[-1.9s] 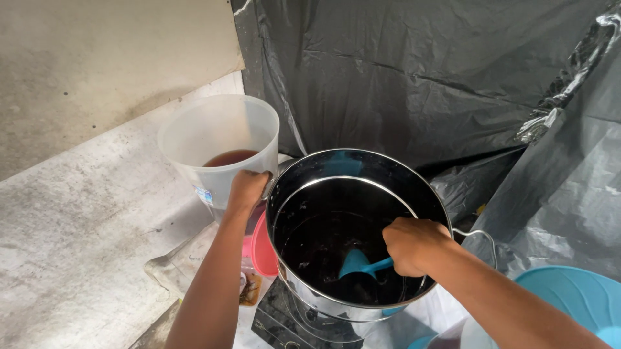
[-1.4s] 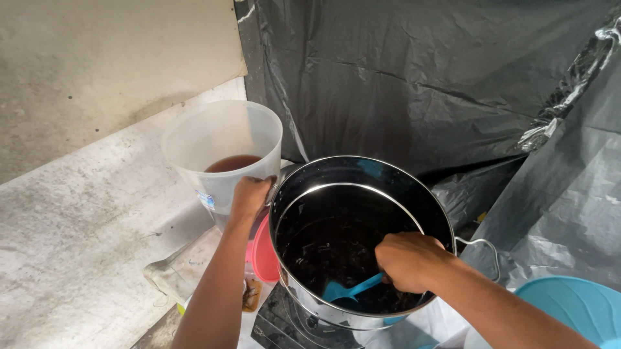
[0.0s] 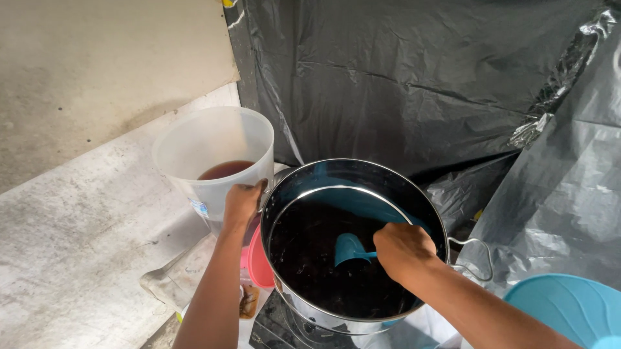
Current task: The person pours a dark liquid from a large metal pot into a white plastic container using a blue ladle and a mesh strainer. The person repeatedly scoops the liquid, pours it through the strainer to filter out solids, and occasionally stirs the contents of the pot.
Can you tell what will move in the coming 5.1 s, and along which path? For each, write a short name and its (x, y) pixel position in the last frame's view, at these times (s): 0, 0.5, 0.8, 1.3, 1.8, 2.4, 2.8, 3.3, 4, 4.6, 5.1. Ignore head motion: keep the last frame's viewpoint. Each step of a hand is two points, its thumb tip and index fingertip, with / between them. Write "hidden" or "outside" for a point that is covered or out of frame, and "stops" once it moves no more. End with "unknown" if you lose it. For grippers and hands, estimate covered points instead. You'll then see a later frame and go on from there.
blue plastic ladle: (357, 253) (371, 272) (365, 282) (324, 271) (325, 246) (347, 231) (344, 234) (362, 248) (368, 295) (318, 279) (335, 250)
right hand: (395, 248)/(397, 256) (410, 267)/(416, 264) (413, 270)/(411, 269) (382, 263)/(374, 263) (380, 249)/(371, 246) (403, 244)/(393, 249) (393, 246)/(385, 253) (401, 247)/(394, 260) (422, 268)/(417, 268) (365, 266)/(374, 270) (377, 251)/(385, 256)

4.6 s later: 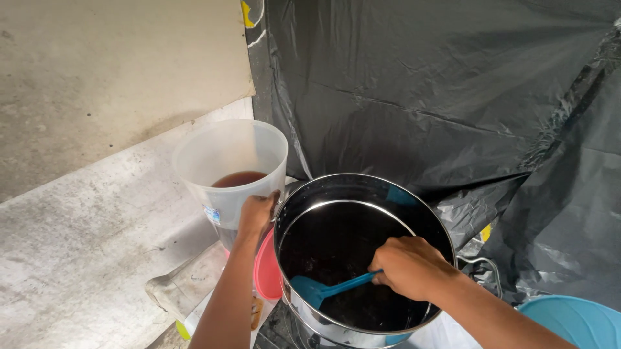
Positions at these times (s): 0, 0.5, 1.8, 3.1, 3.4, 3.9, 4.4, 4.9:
blue plastic ladle: (328, 291) (344, 263) (352, 315) (379, 289) (376, 305) (342, 304) (331, 269) (363, 267)
right hand: (375, 281)/(384, 285) (387, 267)/(394, 272) (393, 304)/(410, 304) (415, 276)/(410, 290) (415, 290)/(410, 299) (383, 289)/(390, 300) (384, 270)/(381, 276) (421, 262)/(410, 268)

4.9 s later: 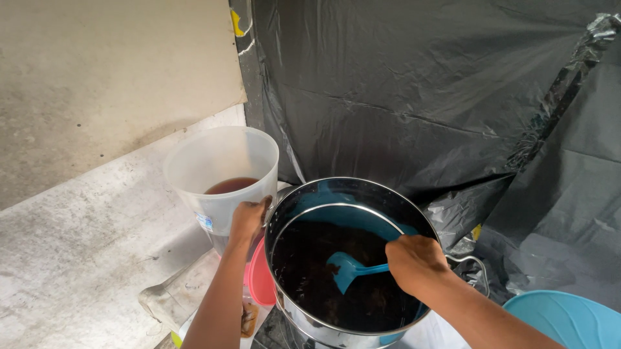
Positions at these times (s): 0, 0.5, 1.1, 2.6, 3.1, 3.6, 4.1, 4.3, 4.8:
blue plastic ladle: (356, 270) (362, 280) (351, 313) (376, 279) (355, 299) (317, 289) (340, 264) (355, 262) (378, 283)
right hand: (412, 264)/(402, 270) (394, 278)/(389, 289) (414, 286)/(382, 283) (429, 268)/(423, 278) (398, 284)/(401, 286) (367, 281)/(380, 286) (373, 260)/(381, 270) (390, 265)/(398, 266) (411, 278)/(416, 278)

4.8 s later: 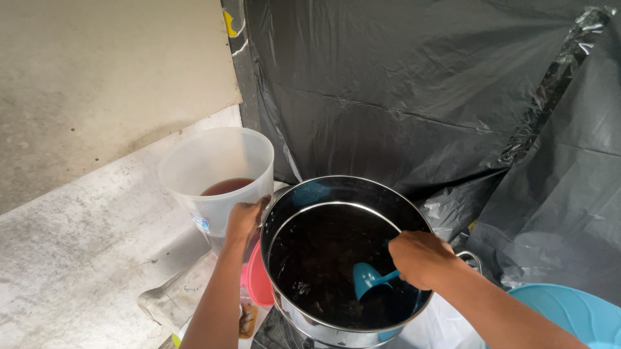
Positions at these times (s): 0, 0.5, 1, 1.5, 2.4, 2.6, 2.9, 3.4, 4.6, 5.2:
blue plastic ladle: (375, 280) (361, 308) (321, 297) (337, 274) (372, 305) (362, 316) (339, 310) (329, 270) (339, 262) (340, 256)
right hand: (407, 274)/(412, 274) (390, 305)/(406, 297) (367, 283)/(365, 287) (378, 268)/(377, 267) (406, 292)/(415, 287) (397, 299)/(405, 293) (381, 293)/(372, 287) (371, 267)/(368, 260) (402, 263)/(395, 278) (383, 270)/(376, 283)

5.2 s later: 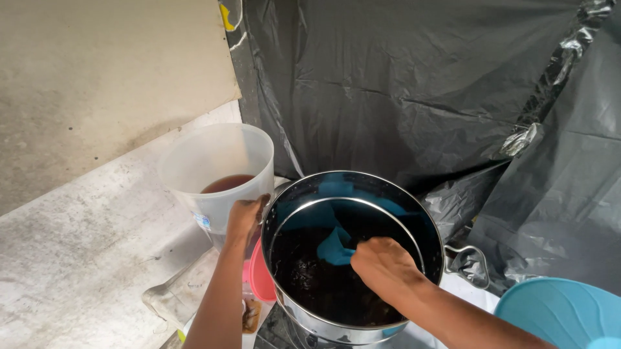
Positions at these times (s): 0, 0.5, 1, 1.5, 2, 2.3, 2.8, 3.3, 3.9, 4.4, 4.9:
blue plastic ladle: (343, 253) (340, 251) (341, 249) (336, 247) (341, 239) (349, 248) (343, 249) (345, 247) (348, 243) (337, 249) (341, 234)
right hand: (387, 266)/(379, 279) (388, 266)/(371, 263) (397, 260)/(386, 264) (399, 251)/(395, 262) (393, 250)/(412, 264) (405, 248)/(415, 266) (408, 263)/(397, 264) (401, 258)/(410, 258) (398, 258)/(411, 252) (391, 263)/(388, 250) (407, 249)/(402, 239)

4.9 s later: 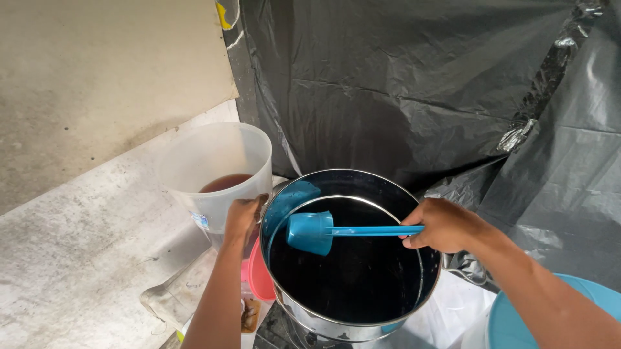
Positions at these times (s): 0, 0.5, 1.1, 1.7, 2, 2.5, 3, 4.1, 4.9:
blue plastic ladle: (340, 232) (344, 239) (332, 247) (338, 238) (342, 233) (334, 244) (328, 252) (341, 230) (345, 237)
right hand: (406, 246)/(401, 237) (400, 249)/(410, 254) (398, 258)/(388, 265) (397, 250)/(395, 242) (403, 244)/(404, 237) (397, 253)/(389, 261) (397, 256)/(385, 258) (408, 240)/(413, 247) (410, 244)/(419, 252)

